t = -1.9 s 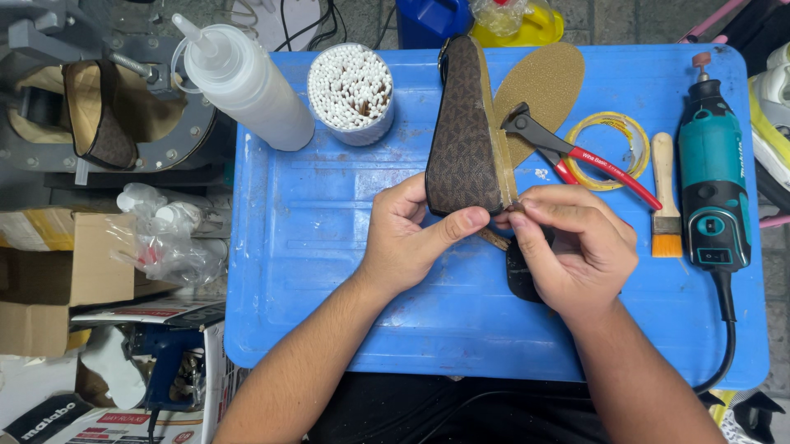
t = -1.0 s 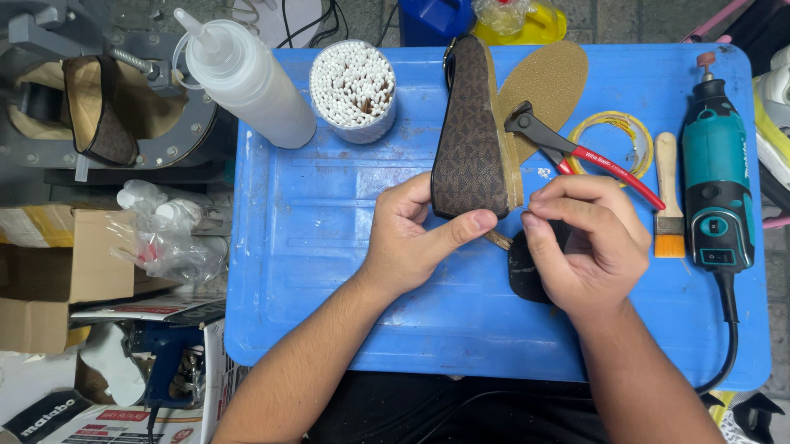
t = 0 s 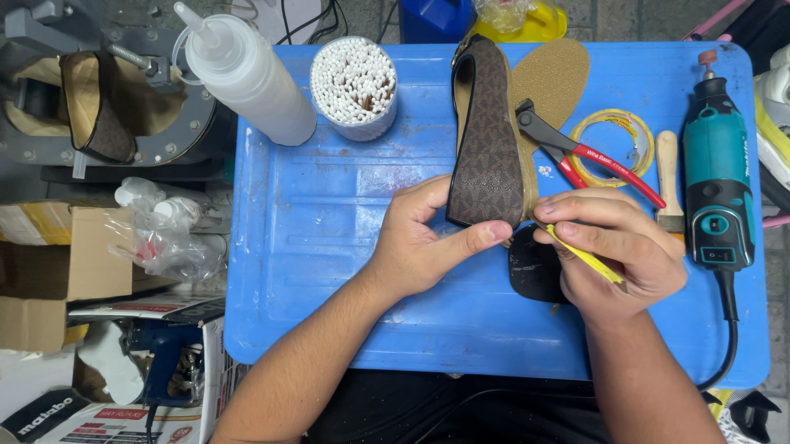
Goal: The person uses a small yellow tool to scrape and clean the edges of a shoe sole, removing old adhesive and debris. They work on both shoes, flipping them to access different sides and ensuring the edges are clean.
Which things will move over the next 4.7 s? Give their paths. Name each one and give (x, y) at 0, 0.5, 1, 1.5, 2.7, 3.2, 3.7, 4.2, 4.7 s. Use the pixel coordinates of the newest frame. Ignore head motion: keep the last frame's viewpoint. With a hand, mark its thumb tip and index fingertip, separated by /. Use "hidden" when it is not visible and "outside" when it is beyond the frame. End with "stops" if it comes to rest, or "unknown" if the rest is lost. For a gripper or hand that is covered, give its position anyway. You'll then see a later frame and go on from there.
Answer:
brown patterned flat shoe: (490, 138) (486, 135) (480, 133) (481, 136) (471, 130) stops
small yellow scraping tool: (583, 254) (583, 259) (568, 267) (573, 263) (595, 222) (534, 200) (524, 203) stops
left hand: (503, 232)/(502, 203) (497, 226)/(496, 201) (485, 218)/(487, 188) (491, 222)/(490, 200) (480, 212)/(480, 181) (474, 211)/(477, 182) stops
right hand: (539, 224)/(563, 221) (533, 219)/(557, 224) (519, 233)/(532, 233) (523, 231)/(545, 229) (552, 227)/(568, 213) (534, 211)/(550, 208) (525, 214)/(537, 202) stops

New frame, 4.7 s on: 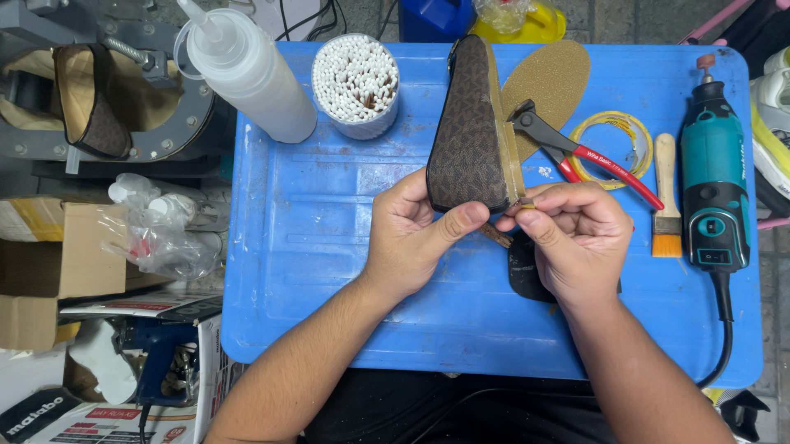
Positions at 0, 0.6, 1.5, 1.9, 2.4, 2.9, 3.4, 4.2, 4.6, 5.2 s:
brown patterned flat shoe: (473, 131) (474, 132) (456, 128) (426, 130) (493, 195) (588, 143) (611, 146) (595, 149) (586, 140) (572, 149)
small yellow scraping tool: (526, 206) (524, 207) (541, 194) hidden hidden hidden hidden hidden hidden hidden
left hand: (478, 212)/(480, 186) (477, 215)/(480, 184) (451, 198)/(455, 154) (358, 174)/(379, 123) (362, 235)/(391, 219) (435, 170)/(463, 137) (451, 179)/(451, 181) (476, 200)/(480, 170) (450, 183)/(457, 150) (472, 223)/(452, 125)
right hand: (529, 216)/(540, 204) (525, 217)/(540, 206) (540, 204)/(560, 199) (576, 163)/(574, 179) (648, 163)/(569, 140) (737, 182)/(702, 106) (760, 201)/(715, 130) (724, 196)/(688, 115) (727, 180)/(668, 125) (695, 170)/(707, 174)

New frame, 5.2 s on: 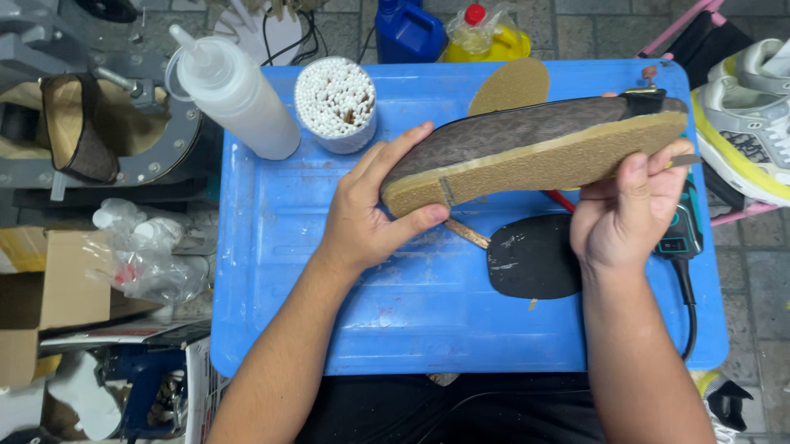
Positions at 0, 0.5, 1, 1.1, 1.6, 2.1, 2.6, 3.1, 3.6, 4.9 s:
brown patterned flat shoe: (533, 150) (522, 184) (497, 191) (510, 206) (400, 199) (295, 279) stops
brown patterned flat shoe: (77, 128) (77, 128) (77, 128) (77, 128) (77, 128) (72, 127) (38, 177) (350, 255) (532, 251) (553, 179)
small yellow scraping tool: hidden hidden hidden hidden (679, 219) (525, 207) (499, 192) (532, 189) (620, 190) (620, 189)
left hand: (446, 217)/(424, 131) (450, 239)/(489, 213) (475, 233)/(477, 203) (468, 266)/(466, 219) (406, 241)/(412, 221) (129, 168)/(70, 152) (79, 242)/(84, 244) (290, 360)/(291, 326) (428, 319)/(413, 262) (473, 264)/(445, 218)
right hand: (635, 162)/(647, 165) (574, 180)/(584, 122) (580, 166)/(591, 173) (636, 172)/(645, 180) (637, 218)/(658, 243) (497, 218)/(517, 222) (479, 210)/(483, 197) (525, 222)/(531, 186) (564, 237)/(588, 192) (535, 210)/(597, 183)

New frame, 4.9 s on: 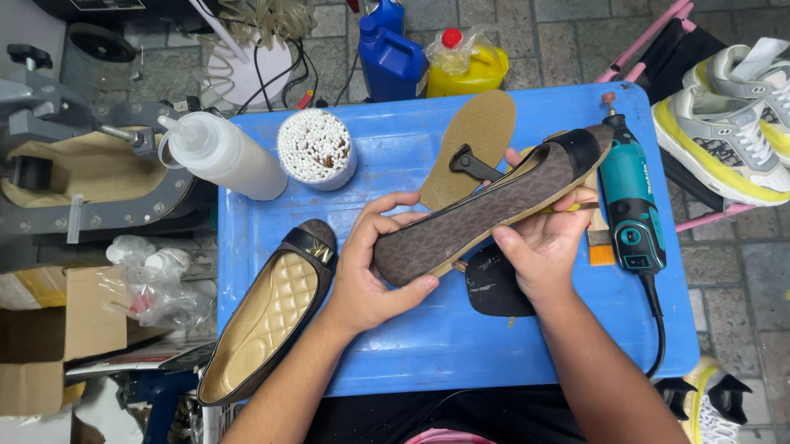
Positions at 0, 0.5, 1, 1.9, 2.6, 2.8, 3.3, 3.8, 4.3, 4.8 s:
brown patterned flat shoe: (491, 207) (495, 193) (488, 194) (477, 196) (435, 180) stops
small yellow scraping tool: (575, 206) (516, 227) (537, 212) (540, 207) (529, 231) (525, 239) (515, 260) (509, 266) hidden hidden
left hand: (434, 282)/(405, 237) (420, 273)/(396, 227) (414, 282)/(404, 219) (435, 283)/(422, 225) (430, 262)/(434, 208) (431, 277)/(431, 216) (434, 279)/(436, 222) (431, 275)/(434, 232) stops
right hand: (495, 226)/(555, 199) (459, 257)/(508, 218) (503, 214)/(524, 206) (512, 207)/(527, 204) (518, 217)/(508, 218) (496, 230)/(493, 222) (485, 261)/(489, 250) (484, 257)/(490, 249) (457, 286)/(464, 277) (459, 276)/(471, 269)

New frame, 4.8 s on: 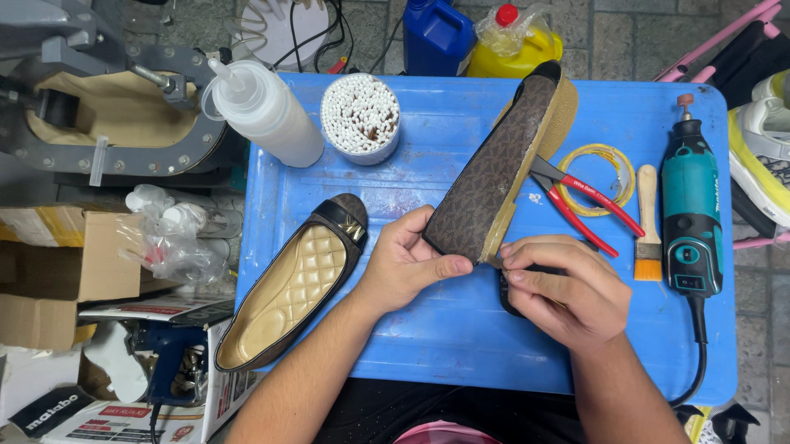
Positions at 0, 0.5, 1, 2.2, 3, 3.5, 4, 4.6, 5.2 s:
brown patterned flat shoe: (500, 170) (498, 168) (496, 168) (498, 169) (501, 171) (501, 171) (499, 172) (502, 174) (522, 206)
small yellow scraping tool: hidden hidden (536, 298) (543, 291) (548, 284) (546, 285) (541, 295) (546, 288) (574, 218)
left hand: (464, 266)/(467, 225) (454, 259)/(457, 221) (454, 260)/(455, 224) (459, 261)/(462, 227) (463, 267)/(460, 239) (462, 268)/(457, 243) (460, 266)/(457, 239) (461, 273)/(460, 243) (452, 295)/(461, 274)
right hand: (501, 273)/(517, 269) (494, 276)/(507, 276) (494, 271)/(506, 273) (501, 261)/(515, 265) (512, 254)/(525, 254) (512, 254)/(524, 257) (502, 263)/(514, 267) (505, 262)/(519, 266) (559, 210)/(572, 212)

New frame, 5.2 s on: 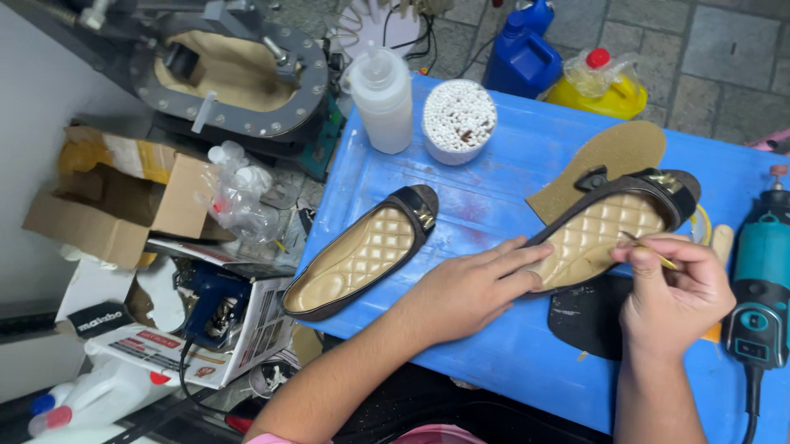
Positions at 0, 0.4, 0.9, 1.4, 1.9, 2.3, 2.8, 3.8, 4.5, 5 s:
brown patterned flat shoe: (362, 253) (370, 242) (204, 153) (235, 65) (282, 63) stops
brown patterned flat shoe: (607, 231) (570, 220) (570, 220) (570, 220) (570, 220) (604, 209) (554, 248) (498, 243) stops
small yellow scraping tool: (657, 255) (667, 225) (650, 222) (631, 219) (659, 226) (680, 218) (650, 231) (585, 258) (598, 243) (592, 251)
left hand: (515, 300)/(532, 281) (337, 315)/(324, 290) (219, 208)/(199, 212) (248, 101)/(227, 99) (221, 179)/(177, 167) (589, 283)/(584, 231) (558, 249)/(542, 245) (510, 244)/(531, 214) (527, 214)/(530, 210) (527, 215)/(531, 213)
right hand: (642, 244)/(655, 249) (665, 251)/(651, 244) (659, 245)/(651, 232) (628, 234)/(620, 231) (677, 227)/(691, 221) (700, 225)/(699, 219) (678, 243)/(680, 238) (559, 250)/(568, 235) (571, 239)/(584, 228) (562, 234)/(582, 237)

